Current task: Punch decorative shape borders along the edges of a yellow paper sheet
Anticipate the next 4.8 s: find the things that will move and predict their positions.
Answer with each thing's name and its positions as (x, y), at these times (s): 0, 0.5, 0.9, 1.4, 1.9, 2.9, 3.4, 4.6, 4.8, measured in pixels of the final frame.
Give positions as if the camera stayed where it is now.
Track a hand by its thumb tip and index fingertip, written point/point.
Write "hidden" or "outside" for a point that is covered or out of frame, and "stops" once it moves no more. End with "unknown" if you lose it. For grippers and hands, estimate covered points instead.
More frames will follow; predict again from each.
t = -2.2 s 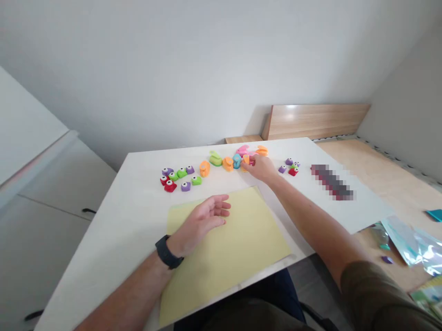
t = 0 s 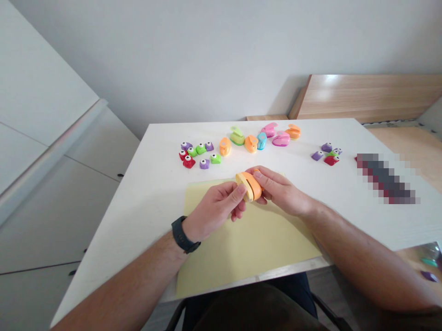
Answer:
left hand: (246, 187)/(243, 205) (249, 192)/(245, 207) (249, 194)/(243, 209) (247, 192)/(244, 206) (248, 193)/(248, 201) (235, 179)/(248, 201) (235, 179)/(254, 204) (237, 178)/(253, 204) (236, 180)/(247, 204)
right hand: (256, 173)/(247, 183) (256, 171)/(245, 187) (255, 171)/(247, 189) (257, 170)/(245, 181) (258, 173)/(249, 176) (257, 176)/(247, 171) (260, 170)/(246, 180) (258, 171)/(251, 179) (256, 175)/(254, 182)

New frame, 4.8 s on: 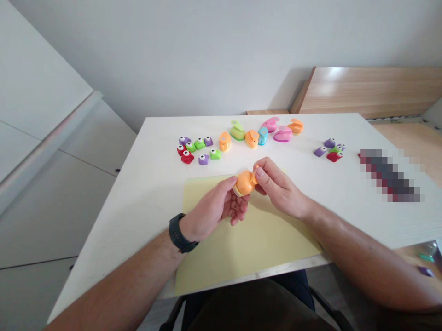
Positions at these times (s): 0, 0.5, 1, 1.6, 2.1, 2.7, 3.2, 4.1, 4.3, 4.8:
left hand: (236, 176)/(247, 201) (236, 175)/(241, 196) (232, 175)/(238, 194) (242, 183)/(240, 193) (239, 182)/(241, 197) (242, 183)/(241, 197) (243, 179)/(242, 194) (244, 195)/(246, 181) (243, 196)/(248, 190) (244, 202)/(252, 199)
right hand: (257, 172)/(255, 178) (256, 185)/(256, 190) (253, 188)/(255, 187) (252, 184)/(247, 183) (253, 184)/(247, 186) (245, 193)/(248, 184) (251, 177)/(249, 181) (253, 172)/(248, 174) stops

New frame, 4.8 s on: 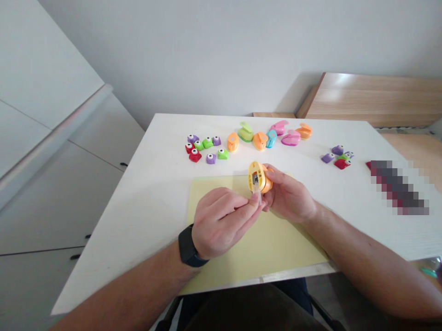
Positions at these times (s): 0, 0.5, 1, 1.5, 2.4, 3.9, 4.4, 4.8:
orange craft punch with yellow base: (259, 177) (259, 177) (262, 177) (265, 180) (267, 175) (277, 168) (286, 160) (306, 154)
clear plastic punch cover: (256, 190) (256, 195) (259, 197) (258, 200) (255, 193) (256, 186) (252, 177) hidden
left hand: (254, 205)/(263, 201) (254, 206)/(261, 209) (265, 210)/(257, 205) (259, 207)/(256, 201) (263, 202)/(256, 195) (255, 185)/(258, 193) (254, 183)/(251, 180) (272, 180)/(262, 176)
right hand: (265, 172)/(258, 176) (265, 171)/(258, 176) (271, 174)/(262, 171) (278, 178)/(264, 173) (276, 175)/(271, 167) (288, 171)/(279, 164) (296, 149)/(283, 162) (314, 138)/(303, 162)

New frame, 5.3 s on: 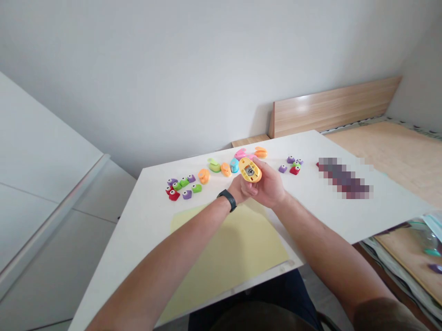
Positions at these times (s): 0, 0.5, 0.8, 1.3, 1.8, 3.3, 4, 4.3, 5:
orange craft punch with yellow base: (250, 170) (252, 171) (241, 181) (222, 196) (215, 204) (205, 210) stops
orange craft punch with yellow base: (204, 176) (204, 176) (204, 176) (204, 176) (204, 176) (204, 178) (205, 191) (204, 192) (208, 192)
right hand: (254, 158)/(249, 177) (255, 157)/(253, 180) (240, 168)/(243, 187) (226, 181)/(228, 199) (235, 180)/(239, 175) (203, 182)/(198, 174) (203, 179)/(205, 188) (203, 191)/(204, 185) (207, 185)/(208, 189)

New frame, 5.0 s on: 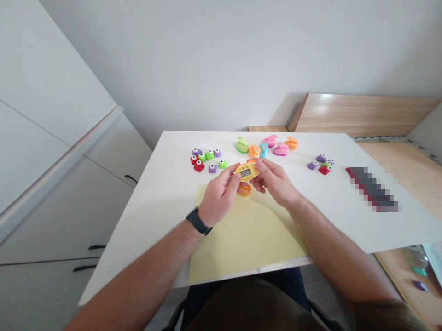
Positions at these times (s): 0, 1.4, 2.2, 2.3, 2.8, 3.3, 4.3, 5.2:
orange craft punch with yellow base: (247, 170) (250, 169) (251, 172) (251, 172) (258, 167) (258, 166) (257, 168) (256, 169)
clear plastic punch cover: (236, 175) (238, 174) (242, 177) (242, 177) (246, 171) (247, 176) stops
left hand: (242, 176)/(242, 166) (237, 172)/(238, 177) (244, 178)/(242, 184) (244, 178)/(243, 184) (241, 174)/(245, 175) (245, 176)/(239, 177) (245, 176)/(243, 176) (246, 180)/(243, 172)
right hand: (258, 162)/(249, 167) (262, 158)/(255, 171) (256, 162)/(252, 171) (258, 160)/(253, 171) (268, 154)/(260, 168) (269, 154)/(260, 169) (267, 155)/(258, 170) (264, 157)/(258, 170)

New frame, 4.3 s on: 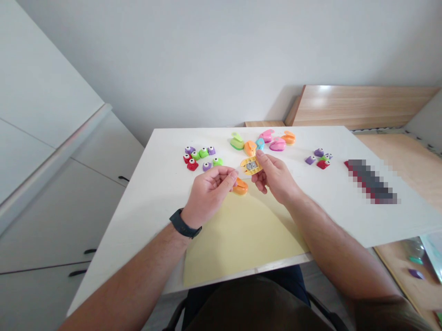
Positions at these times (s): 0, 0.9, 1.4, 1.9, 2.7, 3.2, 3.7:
orange craft punch with yellow base: (251, 165) (250, 167) (249, 170) (246, 171) (244, 171) (236, 167) (230, 163)
left hand: (238, 175)/(237, 175) (240, 179)/(236, 170) (246, 188)/(242, 166) (246, 186)/(239, 164) (238, 177)/(238, 169) (231, 167)/(229, 168) (225, 162)/(224, 167)
right hand: (261, 151)/(253, 167) (258, 153)/(253, 167) (242, 172)/(246, 168) (240, 178)/(246, 168) (246, 187)/(240, 160) (246, 186)/(243, 155) (289, 160)/(283, 157)

